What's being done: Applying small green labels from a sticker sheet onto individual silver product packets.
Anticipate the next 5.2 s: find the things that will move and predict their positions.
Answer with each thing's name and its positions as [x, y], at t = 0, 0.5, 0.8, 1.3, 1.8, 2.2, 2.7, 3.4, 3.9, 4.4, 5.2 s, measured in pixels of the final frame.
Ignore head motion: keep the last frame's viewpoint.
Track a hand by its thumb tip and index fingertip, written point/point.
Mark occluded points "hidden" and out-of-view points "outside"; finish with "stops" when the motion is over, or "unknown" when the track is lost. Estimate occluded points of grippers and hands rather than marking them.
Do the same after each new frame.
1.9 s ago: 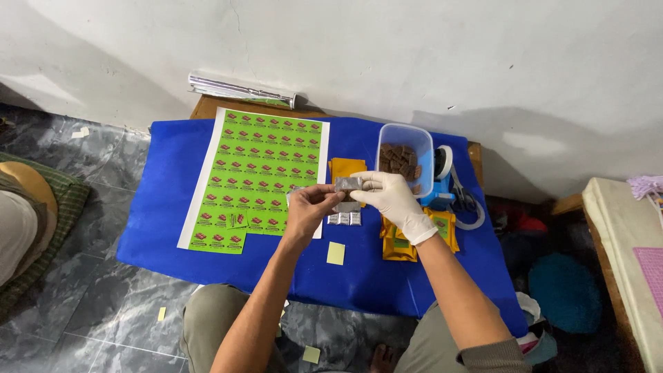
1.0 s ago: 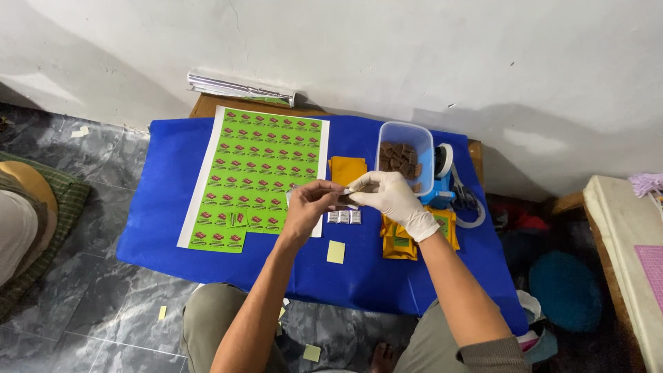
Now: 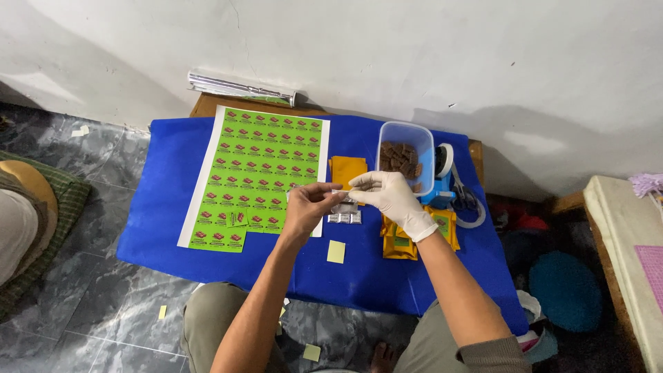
left hand: [342, 196]/[341, 187] [337, 193]/[337, 185] [337, 193]/[338, 188] [344, 201]/[344, 191] [342, 198]/[342, 190] [341, 196]/[340, 190] [341, 194]/[342, 189] [343, 195]/[342, 193] [345, 199]/[342, 181] [344, 200]/[340, 182] [351, 207]/[343, 179]
right hand: [353, 194]/[352, 186] [351, 221]/[349, 194] [350, 204]/[352, 198] [352, 194]/[353, 189] [351, 194]/[351, 191] [354, 192]/[362, 182] [354, 193]/[355, 182] [352, 199]/[352, 193] [355, 194]/[355, 191] [354, 193]/[352, 192] [347, 198]/[348, 199]

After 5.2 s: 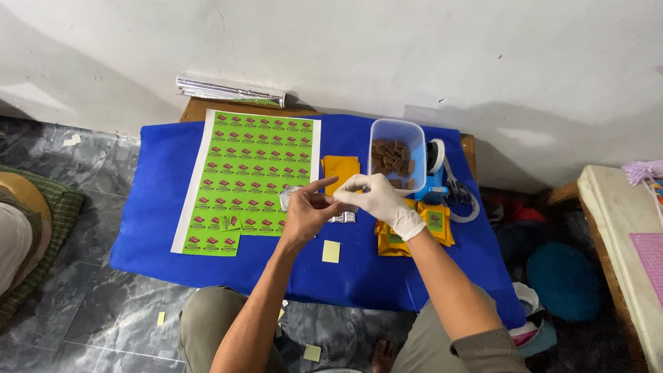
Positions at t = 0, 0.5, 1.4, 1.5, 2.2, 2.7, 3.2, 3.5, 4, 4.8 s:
silver foil-wrapped chocolate piece: [335, 199] [335, 197] [330, 191] [330, 190] [328, 186] [330, 187] [336, 188] [328, 184] [326, 185] [333, 185]
left hand: [343, 206]/[335, 178] [339, 201]/[331, 179] [331, 191]/[330, 185] [331, 191]/[330, 187] [323, 184]/[322, 181] [323, 185]/[323, 182] [326, 187]/[327, 184] [321, 184]/[320, 180] [320, 184]/[319, 179] [328, 185]/[327, 180]
right hand: [339, 198]/[340, 198] [345, 193]/[345, 193] [343, 190]/[345, 190] [344, 190]/[345, 190] [340, 180]/[335, 189] [341, 179]/[337, 182] [348, 174]/[340, 181] [358, 183]/[347, 171] [344, 184]/[331, 177] [345, 181]/[336, 176]

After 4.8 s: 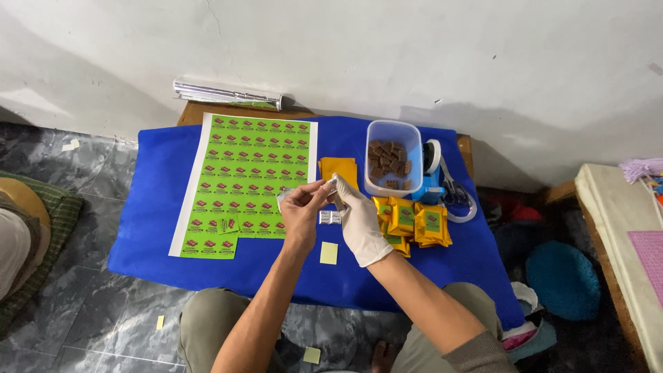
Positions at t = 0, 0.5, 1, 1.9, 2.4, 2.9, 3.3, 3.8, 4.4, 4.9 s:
left hand: [326, 187]/[325, 182] [329, 191]/[328, 186] [326, 190]/[327, 185] [328, 192]/[328, 188] [316, 181]/[318, 174] [330, 197]/[318, 174] [335, 202]/[321, 176] [341, 206]/[329, 178] stops
right hand: [343, 183]/[335, 178] [346, 180]/[337, 175] [348, 178]/[339, 175] [336, 188]/[332, 181] [338, 192]/[333, 178] [335, 192]/[331, 186] stops

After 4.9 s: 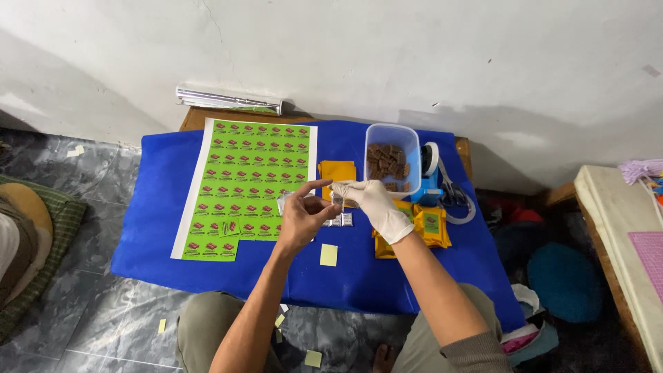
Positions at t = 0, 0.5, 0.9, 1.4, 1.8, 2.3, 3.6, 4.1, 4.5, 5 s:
silver foil-wrapped chocolate piece: [337, 199] [336, 199] [333, 200] [332, 198] [329, 197] [331, 200] [333, 197] [336, 201] [338, 204] [353, 206]
left hand: [339, 209]/[329, 182] [337, 208]/[327, 179] [335, 205]/[330, 180] [334, 205]/[331, 190] [332, 202]/[330, 194] [329, 198]/[331, 196] [330, 200]/[331, 202] [333, 202]/[334, 203] [336, 206]/[336, 206] [332, 205]/[325, 201]
right hand: [338, 189]/[333, 191] [347, 174]/[337, 177] [343, 180]/[330, 186] [345, 182]/[331, 186] [340, 191]/[337, 189] [339, 194]/[339, 192] [344, 192]/[341, 191] [343, 198]/[340, 198] [343, 215]/[346, 190] [355, 215]/[355, 201]

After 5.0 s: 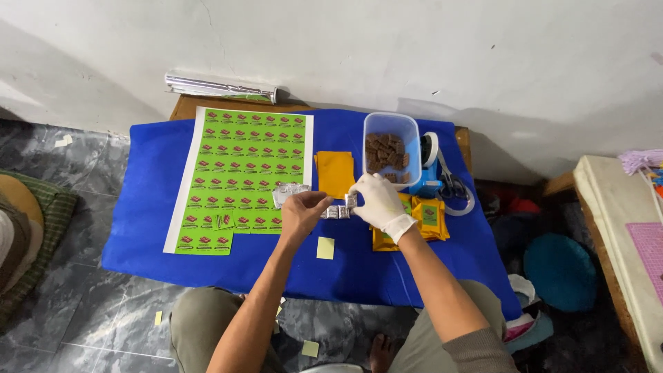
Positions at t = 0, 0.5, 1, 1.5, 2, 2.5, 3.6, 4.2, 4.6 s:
silver foil wrapper square: [291, 192] [291, 192] [291, 192] [291, 192] [291, 192] [291, 192] [289, 198] [291, 181] [303, 181]
left hand: [330, 199]/[322, 195] [325, 202]/[319, 194] [322, 216]/[322, 202] [324, 216]/[325, 202] [311, 197]/[309, 192] [292, 188]/[295, 184] [281, 169]/[284, 166] [283, 172]/[265, 161] [296, 175]/[297, 177]
right hand: [353, 209]/[353, 195] [362, 219]/[360, 207] [358, 218]/[356, 206] [357, 215]/[355, 206] [360, 199]/[360, 197] [375, 176]/[378, 174] [298, 197]/[300, 181] [306, 178]/[307, 172] [331, 169]/[329, 162]

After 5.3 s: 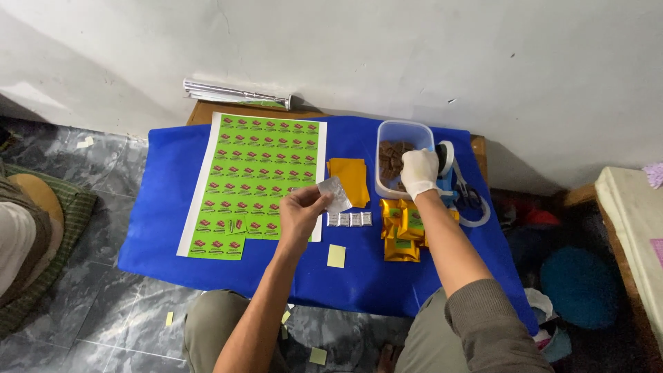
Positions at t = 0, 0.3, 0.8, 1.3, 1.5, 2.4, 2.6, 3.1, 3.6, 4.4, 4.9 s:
silver foil wrapper square: [335, 195] [334, 197] [329, 194] [329, 189] [333, 188] [341, 191] [342, 192] [340, 202] [337, 210] stops
right hand: [405, 167]/[407, 166] [410, 161]/[409, 161] [343, 201]/[335, 192] [343, 201]/[348, 175] [345, 197]/[345, 184] [349, 196]/[344, 189] [349, 197]/[345, 190] [347, 202]/[344, 195] [347, 203]/[342, 196] [345, 201]/[343, 194] [354, 199]/[345, 188]

